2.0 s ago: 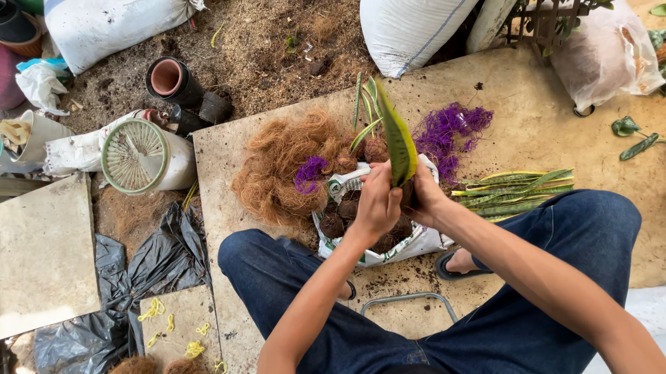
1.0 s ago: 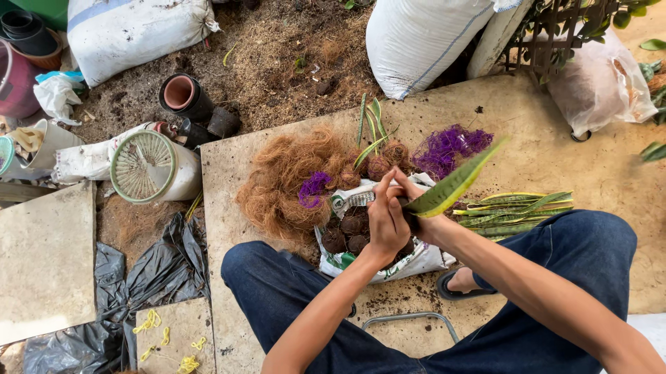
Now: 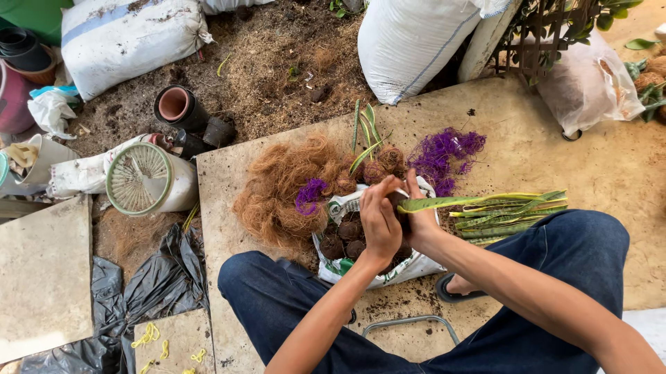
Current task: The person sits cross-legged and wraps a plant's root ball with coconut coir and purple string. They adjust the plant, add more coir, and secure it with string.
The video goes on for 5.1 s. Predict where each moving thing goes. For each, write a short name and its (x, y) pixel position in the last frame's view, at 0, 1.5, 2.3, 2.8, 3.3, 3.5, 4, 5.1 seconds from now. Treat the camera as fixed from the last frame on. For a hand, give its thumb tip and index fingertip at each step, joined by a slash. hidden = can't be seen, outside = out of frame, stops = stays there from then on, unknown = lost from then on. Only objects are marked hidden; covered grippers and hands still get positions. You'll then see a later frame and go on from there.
snake plant leaf with soil ball: (427, 204) (408, 191) (408, 210) (390, 195) (387, 192) (385, 189) (389, 181) (405, 187)
left hand: (387, 201)/(389, 179) (377, 194)/(387, 170) (385, 198)/(393, 174) (372, 196)/(384, 168) (377, 202)/(384, 178) (375, 194)/(383, 170) (370, 195)/(380, 167) (369, 191)/(396, 167)
right hand: (415, 175)/(394, 192) (399, 167)/(381, 189) (406, 162)/(374, 182) (407, 177)/(380, 190) (392, 189)/(376, 199) (397, 184)/(384, 201) (407, 184)/(380, 187) (412, 175)/(389, 183)

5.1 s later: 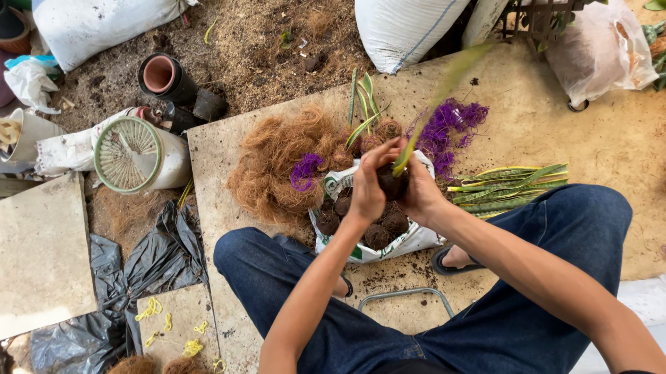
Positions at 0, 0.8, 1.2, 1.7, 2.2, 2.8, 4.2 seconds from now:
snake plant leaf with soil ball: (404, 160) (403, 150) (414, 185) (369, 173) (413, 183) (424, 188) (405, 175)
left hand: (366, 164)/(394, 139) (369, 176)/(378, 145) (377, 180)/(388, 146) (357, 177)/(392, 169) (379, 174)/(391, 148) (392, 173)/(402, 164) (374, 176)/(391, 161)
right hand: (411, 147)/(387, 156) (397, 156)/(372, 168) (405, 153)/(372, 178) (414, 152)/(375, 167) (423, 154)/(391, 158) (404, 144)/(390, 169) (413, 151)/(384, 161)

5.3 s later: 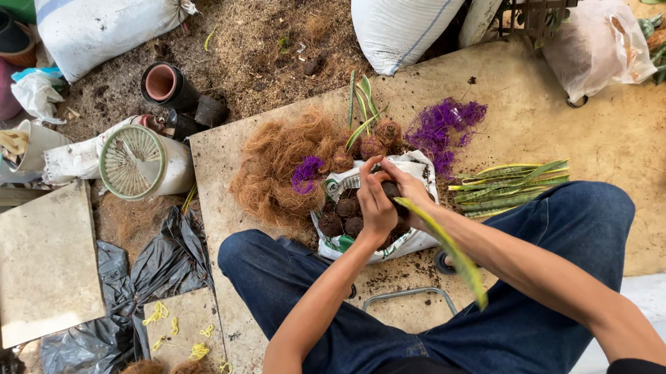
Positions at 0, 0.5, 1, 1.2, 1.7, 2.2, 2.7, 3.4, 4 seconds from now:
snake plant leaf with soil ball: (418, 212) (386, 217) (370, 178) (377, 169) (381, 171) (409, 190) (365, 173) (368, 172) (358, 178)
left hand: (374, 172)/(379, 155) (374, 181)/(382, 165) (365, 183)/(377, 163) (374, 180)/(382, 156) (367, 176)/(387, 160) (376, 173)/(390, 155) (370, 171)/(391, 163) (403, 173)/(396, 157) (373, 174)/(377, 175)
right hand: (387, 160)/(379, 177) (400, 151)/(376, 175) (402, 157)/(377, 168) (394, 154)/(380, 169) (401, 151)/(376, 170) (414, 150)/(389, 155) (399, 144)/(371, 151) (412, 142)/(372, 157) (420, 147)/(399, 157)

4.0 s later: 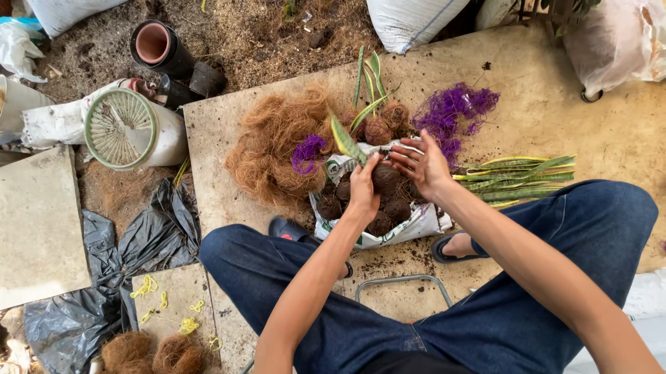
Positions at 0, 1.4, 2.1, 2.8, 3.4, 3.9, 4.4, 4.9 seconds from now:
clump of brown coconut coir: hidden (323, 188) (338, 154) (331, 125) (370, 141) (368, 131) (355, 141) (404, 140)
left hand: (375, 156)/(379, 157) (310, 191)/(297, 205) (309, 170)/(309, 175) (326, 135)/(325, 130) (334, 133)/(333, 135) (347, 129)/(350, 124) (309, 125)/(325, 108) (288, 120)/(300, 110)
right hand: (426, 131)/(402, 140) (349, 195)/(347, 187) (346, 155)/(350, 142) (341, 133)/(357, 111) (399, 133)/(406, 114) (383, 162)/(370, 108) (379, 161)/(375, 130) (415, 148)/(402, 135)

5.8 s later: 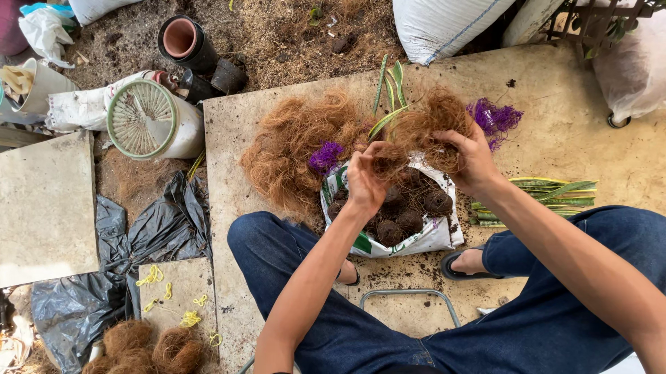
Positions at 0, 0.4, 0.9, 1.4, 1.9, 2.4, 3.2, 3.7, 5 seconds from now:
clump of brown coconut coir: (427, 130) (463, 133) (471, 132) (420, 160) (350, 139) (390, 151) (380, 165) (396, 150) (407, 155)
left hand: (369, 152)/(389, 150) (394, 162)/(382, 148) (374, 175)/(367, 154) (400, 175)/(381, 151) (304, 153)/(255, 136) (379, 140)/(359, 125) (357, 156)/(351, 155) (386, 147)/(371, 138) (376, 140)/(386, 144)
right hand: (440, 135)/(446, 112) (462, 131)/(450, 130) (472, 127)/(457, 124) (438, 161)/(435, 163) (345, 135)/(347, 137) (399, 154)/(400, 134) (397, 168)/(401, 156) (401, 164)/(408, 145) (413, 144)/(409, 137)

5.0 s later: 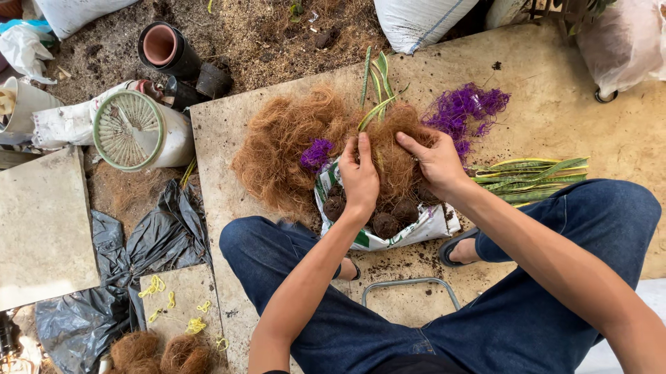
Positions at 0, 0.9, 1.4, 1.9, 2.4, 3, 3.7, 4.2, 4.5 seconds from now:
clump of brown coconut coir: (395, 148) (397, 147) (401, 151) (406, 149) (393, 161) (396, 168) (393, 147) (371, 161) (344, 157)
left hand: (363, 136)/(374, 138) (374, 138)/(378, 143) (386, 139)/(389, 141) (389, 144)/(380, 140) (372, 137)/(379, 157) (373, 141)/(380, 144) (345, 143)/(347, 136) (361, 157)/(357, 152) (334, 159)/(332, 160)
right hand: (399, 136)/(396, 129) (415, 141)/(417, 112) (407, 137)/(415, 119) (418, 130)/(430, 120) (438, 121)/(433, 104) (394, 145)/(395, 139) (421, 123)/(423, 120) (418, 135)/(417, 131) (383, 134)/(383, 127)

